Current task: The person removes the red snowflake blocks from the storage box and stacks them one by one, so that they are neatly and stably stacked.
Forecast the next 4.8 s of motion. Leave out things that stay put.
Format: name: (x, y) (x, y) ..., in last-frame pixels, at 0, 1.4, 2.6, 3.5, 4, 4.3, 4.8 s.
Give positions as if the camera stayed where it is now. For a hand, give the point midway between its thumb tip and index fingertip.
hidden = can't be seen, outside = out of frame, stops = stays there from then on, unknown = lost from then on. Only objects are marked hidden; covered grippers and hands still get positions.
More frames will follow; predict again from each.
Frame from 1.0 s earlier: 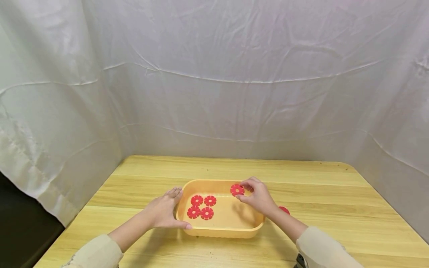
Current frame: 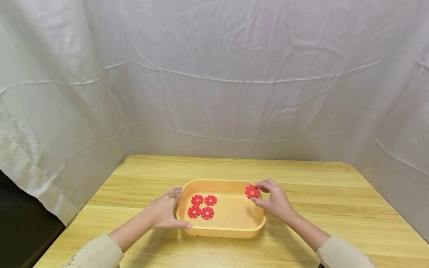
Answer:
red snowflake block: (253, 192) (281, 203) (284, 210) stops
right hand: (254, 194) (283, 204) (286, 213) (286, 213) (288, 205) (285, 196) (279, 190)

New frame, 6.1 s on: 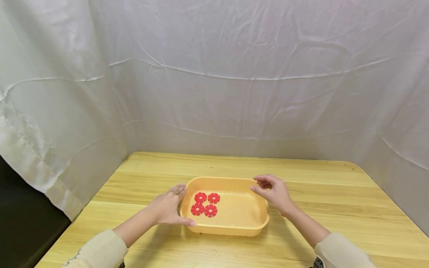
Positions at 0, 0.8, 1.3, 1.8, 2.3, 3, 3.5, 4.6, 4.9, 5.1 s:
right hand: (253, 184) (237, 186) (225, 190) (215, 195) (213, 205) (214, 212) (215, 213) (216, 210) (215, 207) (215, 204)

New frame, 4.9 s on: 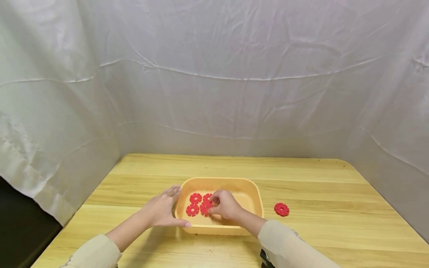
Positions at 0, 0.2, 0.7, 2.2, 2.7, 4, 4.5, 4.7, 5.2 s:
red snowflake block: (206, 208) (207, 203) (209, 201) (227, 197) (237, 195) (258, 194) (267, 196) (271, 197) (277, 201)
right hand: (210, 207) (210, 204) (213, 202) (231, 198) (241, 196) (263, 197) (271, 198) (275, 199) (282, 203)

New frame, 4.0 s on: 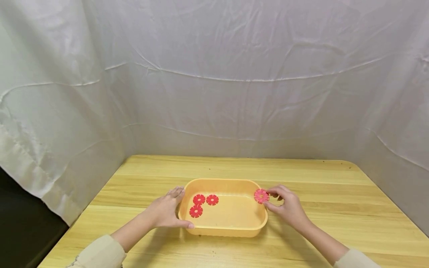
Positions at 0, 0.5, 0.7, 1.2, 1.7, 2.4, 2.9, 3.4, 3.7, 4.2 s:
red snowflake block: (261, 196) (270, 197) (274, 198) (281, 202) (285, 207) (286, 210) stops
right hand: (266, 198) (275, 199) (279, 201) (286, 205) (288, 209) (290, 212) (290, 211) (290, 212) (291, 211) (293, 201)

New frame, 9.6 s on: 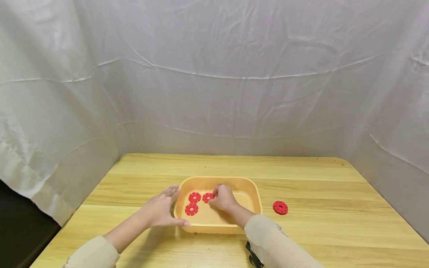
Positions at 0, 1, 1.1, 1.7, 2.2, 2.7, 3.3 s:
red snowflake block: (208, 197) (206, 196) (206, 195) (211, 192) (219, 190) (225, 189) (233, 190)
right hand: (212, 200) (209, 197) (209, 197) (214, 193) (223, 191) (229, 190) (237, 192)

